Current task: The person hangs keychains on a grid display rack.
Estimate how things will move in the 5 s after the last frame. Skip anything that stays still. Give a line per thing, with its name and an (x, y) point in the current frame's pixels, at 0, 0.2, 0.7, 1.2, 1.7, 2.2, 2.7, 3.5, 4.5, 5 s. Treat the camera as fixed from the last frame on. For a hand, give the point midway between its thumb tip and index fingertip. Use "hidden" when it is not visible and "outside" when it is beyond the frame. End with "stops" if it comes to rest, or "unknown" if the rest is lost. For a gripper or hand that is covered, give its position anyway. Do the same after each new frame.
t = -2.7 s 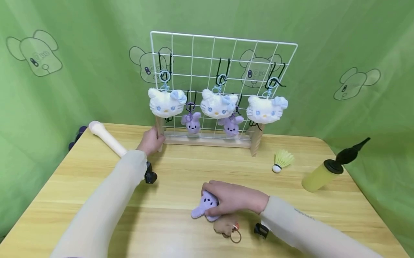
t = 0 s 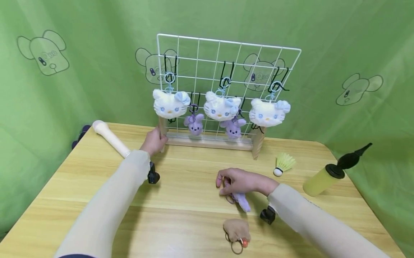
purple bunny plush keychain: (241, 200) (245, 202) (245, 203) (242, 199) (233, 194) (215, 179) (198, 166) (171, 142) (171, 137) (173, 135)
left hand: (176, 133) (176, 133) (176, 133) (176, 133) (176, 134) (177, 131) (175, 128) (174, 129) (174, 124) (174, 123)
right hand: (230, 189) (233, 193) (234, 193) (232, 187) (227, 180) (217, 164) (202, 148) (184, 123) (188, 122) (200, 135)

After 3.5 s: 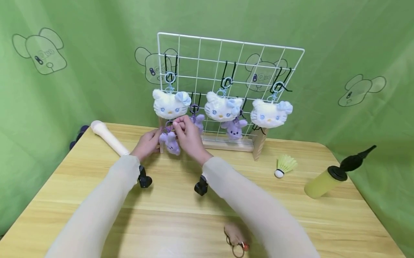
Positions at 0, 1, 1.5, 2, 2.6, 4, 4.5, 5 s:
brown plush keychain: (235, 234) (235, 234) (235, 234) (235, 234) (237, 237) (245, 201) (245, 204) (245, 209)
right hand: (185, 124) (188, 122) (200, 136) (234, 191) (243, 240) (252, 202) (254, 205) (255, 210)

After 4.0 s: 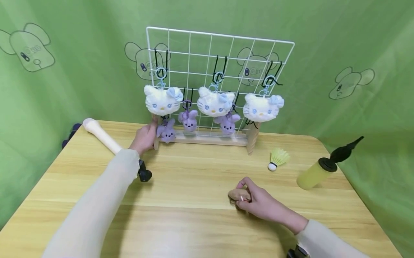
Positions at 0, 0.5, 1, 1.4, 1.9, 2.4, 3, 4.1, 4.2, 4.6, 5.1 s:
brown plush keychain: (239, 195) (239, 198) (239, 203) (243, 207) (248, 211) (246, 209) (252, 210) (249, 166) (250, 162) (252, 151) (245, 144)
right hand: (245, 196) (247, 199) (249, 204) (247, 207) (255, 213) (251, 206) (249, 189) (271, 147) (273, 143) (276, 132) (268, 126)

